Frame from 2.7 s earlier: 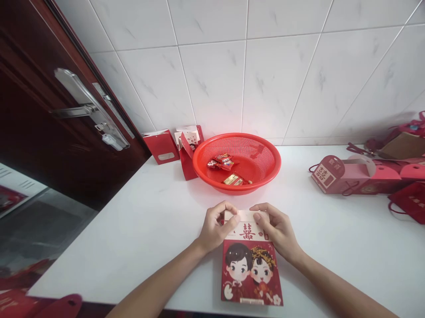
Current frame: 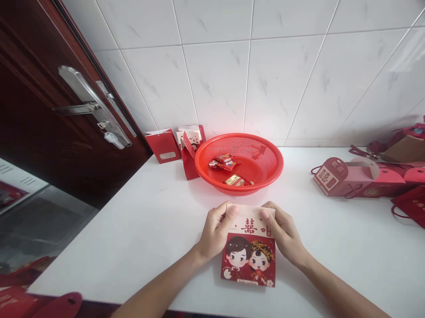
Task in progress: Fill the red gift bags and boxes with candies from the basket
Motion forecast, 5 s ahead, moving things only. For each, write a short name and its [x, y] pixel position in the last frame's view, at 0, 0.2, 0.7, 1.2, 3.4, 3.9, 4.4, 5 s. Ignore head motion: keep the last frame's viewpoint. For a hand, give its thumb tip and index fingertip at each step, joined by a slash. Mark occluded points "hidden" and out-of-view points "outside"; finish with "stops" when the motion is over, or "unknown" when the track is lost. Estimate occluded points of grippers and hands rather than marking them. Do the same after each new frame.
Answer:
gift box with cartoon couple: [249, 246] [249, 248] [248, 239] [250, 234] hidden hidden outside outside
left hand: [237, 205]/[231, 223] [237, 206]/[231, 223] [233, 205]/[231, 221] [233, 203]/[234, 216] [198, 183]/[202, 186] stops
right hand: [262, 209]/[264, 225] [263, 209]/[265, 225] [265, 207]/[261, 215] [266, 207]/[262, 210] unknown

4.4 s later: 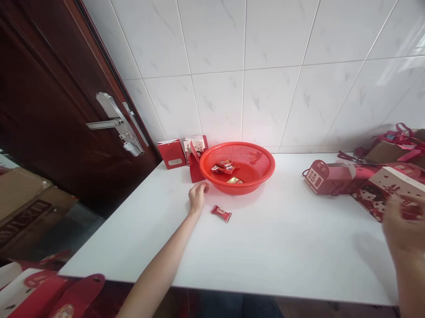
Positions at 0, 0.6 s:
right hand: [385, 184]/[390, 186] [200, 302]/[201, 305]

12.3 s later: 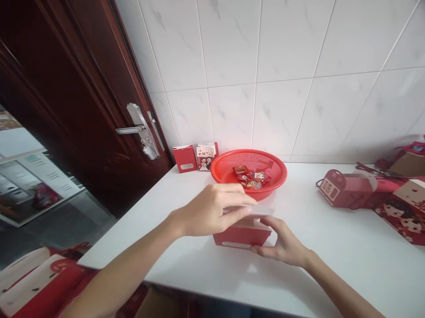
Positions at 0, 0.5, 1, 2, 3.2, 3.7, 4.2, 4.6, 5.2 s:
plain red gift bag with handle slot: [242, 231] [270, 209] [257, 211] [251, 194] stops
long red candy with cream label: [230, 220] [232, 220] [226, 191] [250, 219] [256, 221] stops
left hand: [250, 208]/[258, 208] [228, 213]/[233, 214] [223, 191]/[223, 180] [245, 219]/[244, 214] [248, 221]/[245, 219] stops
right hand: [251, 244]/[247, 216] [277, 219]/[275, 208] [263, 224]/[262, 205] [257, 212]/[257, 229] [260, 210]/[261, 225] [259, 210]/[260, 225] [261, 210]/[261, 225] [261, 211]/[260, 225] [263, 212]/[248, 210]

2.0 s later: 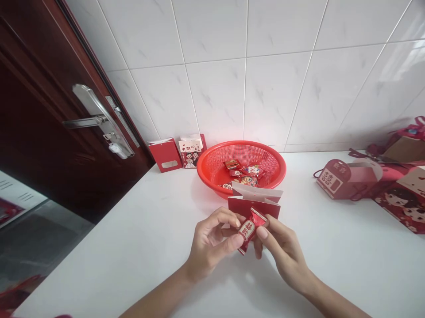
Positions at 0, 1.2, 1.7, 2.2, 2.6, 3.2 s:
left hand: [243, 237]/[241, 230] [248, 238]/[242, 232] [248, 239]/[241, 236] [249, 239]/[243, 237] stops
right hand: [259, 226]/[259, 245] [262, 223]/[264, 241] [261, 223]/[262, 240] [263, 223]/[263, 240] [264, 224]/[262, 240] [265, 224]/[246, 221]

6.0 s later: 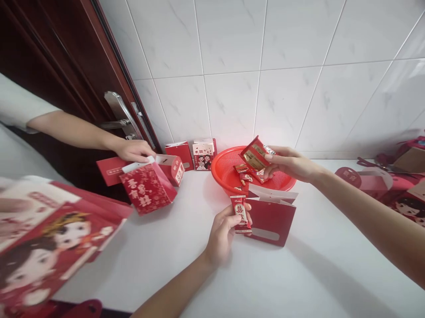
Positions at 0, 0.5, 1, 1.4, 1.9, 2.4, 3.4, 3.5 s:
long red candy with cream label: [241, 215] [239, 212] [229, 199] hidden hidden hidden [210, 210] [215, 213]
large red snack packet: [256, 158] [256, 205] [246, 210] [249, 223] hidden hidden [234, 200] [236, 204]
small red candy packet with white picture: hidden hidden hidden hidden [244, 195] [253, 164] [249, 202] [249, 203]
left hand: [243, 215]/[251, 211] [236, 204]/[247, 212] [237, 209]/[240, 211] [235, 214]/[242, 217] unknown
right hand: [263, 159]/[254, 162] [278, 199]/[250, 209] [270, 165]/[256, 156] [261, 195]/[263, 186] [247, 200]/[244, 193] [247, 169]/[250, 166] [242, 205]/[240, 198] [242, 206]/[240, 202]

